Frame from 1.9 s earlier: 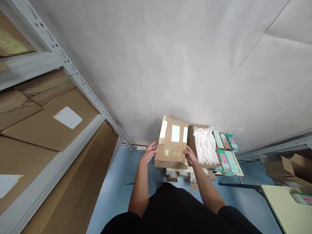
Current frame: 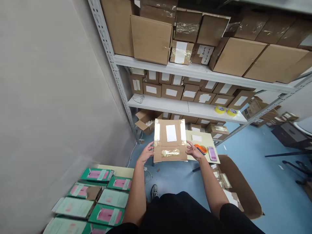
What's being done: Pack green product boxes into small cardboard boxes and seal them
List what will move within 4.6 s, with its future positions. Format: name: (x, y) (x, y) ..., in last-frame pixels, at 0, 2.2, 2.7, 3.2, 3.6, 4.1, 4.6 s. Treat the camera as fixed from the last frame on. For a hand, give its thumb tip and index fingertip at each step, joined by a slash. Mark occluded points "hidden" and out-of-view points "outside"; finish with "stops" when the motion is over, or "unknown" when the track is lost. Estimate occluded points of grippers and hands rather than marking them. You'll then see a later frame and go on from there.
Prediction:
small brown cardboard box with white label: (170, 140) (181, 135) (178, 133) (181, 133) stops
left hand: (156, 153)/(155, 142) (174, 127)/(170, 125) (172, 127)/(168, 125) (175, 129)/(173, 126) (174, 131)/(171, 129) unknown
right hand: (187, 152)/(185, 141) (190, 141)/(190, 139) (189, 137)/(190, 135) (193, 132)/(190, 133) (191, 132)/(190, 132) (188, 137)/(188, 134) (187, 134)/(188, 135)

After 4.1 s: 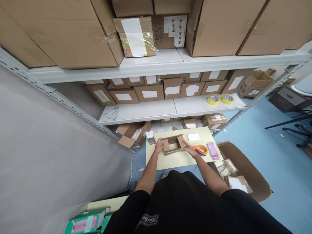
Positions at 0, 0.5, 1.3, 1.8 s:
right hand: (183, 148)/(183, 142) (181, 142)/(183, 142) (184, 142)/(184, 142) (184, 141)/(184, 142)

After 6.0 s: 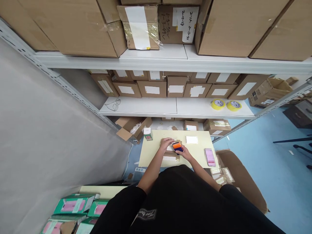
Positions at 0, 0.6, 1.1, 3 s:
left hand: (174, 140)/(173, 139) (173, 138)/(172, 138) (169, 139)/(168, 139) (164, 142)/(163, 142)
right hand: (176, 151)/(176, 147) (176, 149)/(177, 146) (176, 145)/(180, 146) (177, 147)/(183, 145)

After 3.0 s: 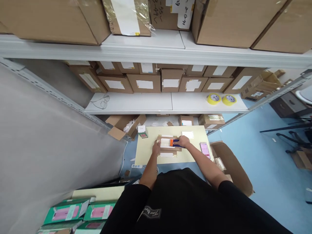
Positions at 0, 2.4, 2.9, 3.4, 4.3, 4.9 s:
small brown cardboard box with white label: (168, 146) (167, 143) (169, 135) (171, 140) (169, 143) (168, 143)
orange and blue tape dispenser: (175, 142) (195, 149) stops
left hand: (160, 140)/(159, 140) (160, 146)/(158, 141) (160, 143)/(157, 136) (156, 146)/(155, 140) (164, 153)/(161, 141) (164, 150)/(163, 147)

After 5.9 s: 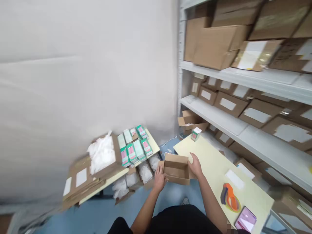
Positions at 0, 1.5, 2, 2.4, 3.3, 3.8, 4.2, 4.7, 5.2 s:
small brown cardboard box with white label: (176, 170) (109, 184) (101, 186) (98, 184) (140, 171) (192, 170) (205, 155) (204, 151) (204, 151)
bunch of white paper filler strips: hidden (111, 151) (106, 151) (100, 158) (143, 172) (189, 171) (201, 156) (201, 149) (201, 148)
left hand: (166, 181)/(166, 179) (100, 197)/(101, 193) (95, 198)/(96, 195) (94, 199)/(96, 196) (137, 183)/(138, 180) (179, 173)/(180, 171) (193, 156)/(194, 156) (193, 140)/(196, 139) (190, 131)/(193, 124)
right hand: (189, 161)/(189, 153) (106, 154)/(111, 149) (101, 152)/(103, 154) (92, 161)/(96, 163) (149, 166)/(149, 157) (206, 171)/(209, 164) (213, 161)/(219, 156) (201, 139)/(205, 138) (189, 131)/(192, 128)

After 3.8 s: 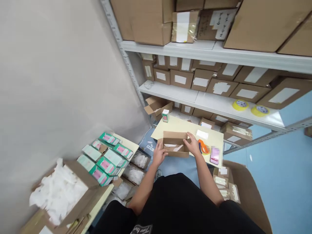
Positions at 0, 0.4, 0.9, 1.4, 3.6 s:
small brown cardboard box with white label: (175, 145) (179, 128) (177, 126) (178, 126) (179, 129)
green product box: (166, 116) (166, 116) (166, 116) (163, 115) (179, 130)
bunch of white paper filler strips: (173, 147) (177, 131) (175, 125) (175, 125) hidden
smartphone with pink screen: (214, 155) (214, 155) (214, 155) (214, 155) (211, 145)
left hand: (166, 154)/(166, 152) (171, 135)/(172, 134) (166, 122)/(168, 120) (161, 115)/(161, 108) (172, 135)/(173, 134)
right hand: (184, 139)/(185, 133) (186, 129)/(189, 124) (172, 118)/(175, 115) (160, 116)/(161, 112) (206, 140)/(213, 137)

